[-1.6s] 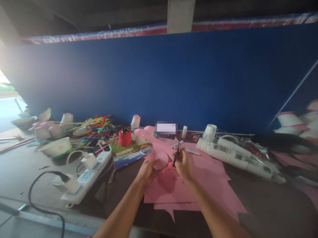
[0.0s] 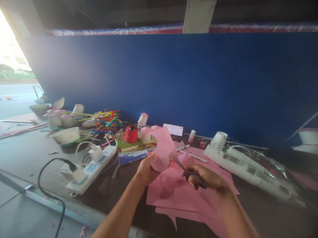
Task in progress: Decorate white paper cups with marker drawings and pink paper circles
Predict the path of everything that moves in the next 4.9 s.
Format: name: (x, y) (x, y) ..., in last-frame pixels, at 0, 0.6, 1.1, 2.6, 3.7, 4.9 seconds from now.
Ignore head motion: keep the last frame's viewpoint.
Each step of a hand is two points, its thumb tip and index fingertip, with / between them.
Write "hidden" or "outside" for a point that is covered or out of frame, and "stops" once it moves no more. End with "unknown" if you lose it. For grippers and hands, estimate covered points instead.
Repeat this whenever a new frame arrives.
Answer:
black-handled scissors: (186, 171) (187, 173) (184, 170) (179, 167) (181, 169) (173, 166)
left hand: (156, 152)/(164, 151) (157, 153)/(162, 152) (158, 153)/(164, 152) (161, 157)/(165, 155) (161, 158)/(165, 156) (153, 152)/(159, 148)
right hand: (188, 178)/(185, 177) (188, 180)/(187, 181) (183, 176)/(181, 175) (178, 173)/(177, 173) (179, 174)/(179, 176) (169, 169)/(170, 169)

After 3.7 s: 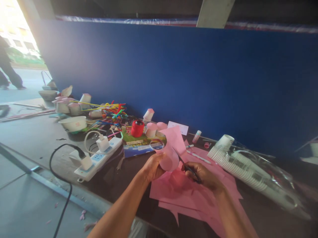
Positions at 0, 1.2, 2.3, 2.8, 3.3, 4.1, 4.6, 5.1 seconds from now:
black-handled scissors: (186, 167) (178, 163) stops
rounded pink paper piece: (170, 153) (168, 145) (171, 149) (171, 149) (171, 149) (169, 149) (168, 148) hidden
left hand: (167, 154)/(170, 152) (160, 147)/(165, 144) (172, 156)/(170, 154) (173, 156)/(171, 153) (173, 155)/(171, 153) (172, 156)/(170, 151) (171, 155)/(168, 152) unknown
right hand: (184, 172)/(183, 173) (174, 166)/(174, 166) (174, 169)/(173, 165) (174, 168)/(173, 164) (175, 167)/(174, 165) stops

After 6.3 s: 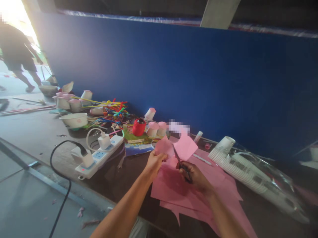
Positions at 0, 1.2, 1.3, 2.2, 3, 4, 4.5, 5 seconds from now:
black-handled scissors: (181, 164) (181, 164) (181, 164) (187, 160) (183, 163) stops
right hand: (178, 170)/(178, 170) (180, 169)/(177, 170) (181, 169)/(177, 170) (188, 160)/(180, 161) (181, 165)/(178, 167) stops

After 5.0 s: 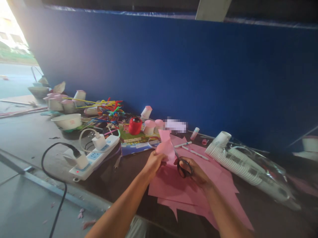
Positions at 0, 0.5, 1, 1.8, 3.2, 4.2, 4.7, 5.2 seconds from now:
black-handled scissors: (179, 160) (179, 160) (179, 160) (180, 161) (179, 161) (180, 160) (188, 153) (190, 153)
rounded pink paper piece: (165, 149) (165, 149) (165, 149) (165, 149) (165, 150) (167, 155) (170, 158) (172, 159)
left hand: (166, 157)/(164, 157) (166, 157)/(162, 156) (166, 157)/(162, 157) (165, 157)/(162, 157) (164, 156)/(158, 155) (167, 160)/(161, 159) (170, 164)/(168, 160) (172, 159)/(168, 158)
right hand: (179, 161)/(175, 165) (179, 161)/(177, 167) (178, 161)/(175, 166) (178, 162)/(177, 168) (179, 163)/(177, 167) (180, 161)/(178, 166) (180, 156)/(181, 150) (183, 154)/(183, 150)

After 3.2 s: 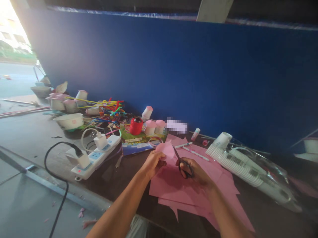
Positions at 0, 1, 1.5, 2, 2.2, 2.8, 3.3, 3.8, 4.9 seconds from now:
black-handled scissors: (180, 161) (181, 160) (189, 154) (191, 153) (188, 154) (190, 155) (187, 156) (182, 160) (182, 159)
rounded pink paper piece: (166, 151) (168, 155) (171, 158) (173, 159) (173, 158) (176, 154) (168, 147) stops
left hand: (165, 157)/(159, 155) (168, 161)/(162, 159) (171, 165)/(169, 160) (173, 160)/(169, 158) (174, 162)/(172, 160) (178, 161)/(176, 157) (168, 152)/(165, 152) stops
right hand: (180, 163)/(178, 168) (181, 161)/(179, 166) (181, 157)/(182, 150) (184, 155)/(184, 151) (181, 157)/(182, 151) (182, 154)/(186, 151) (183, 156)/(181, 154) (177, 160)/(175, 160) (179, 158)/(177, 164)

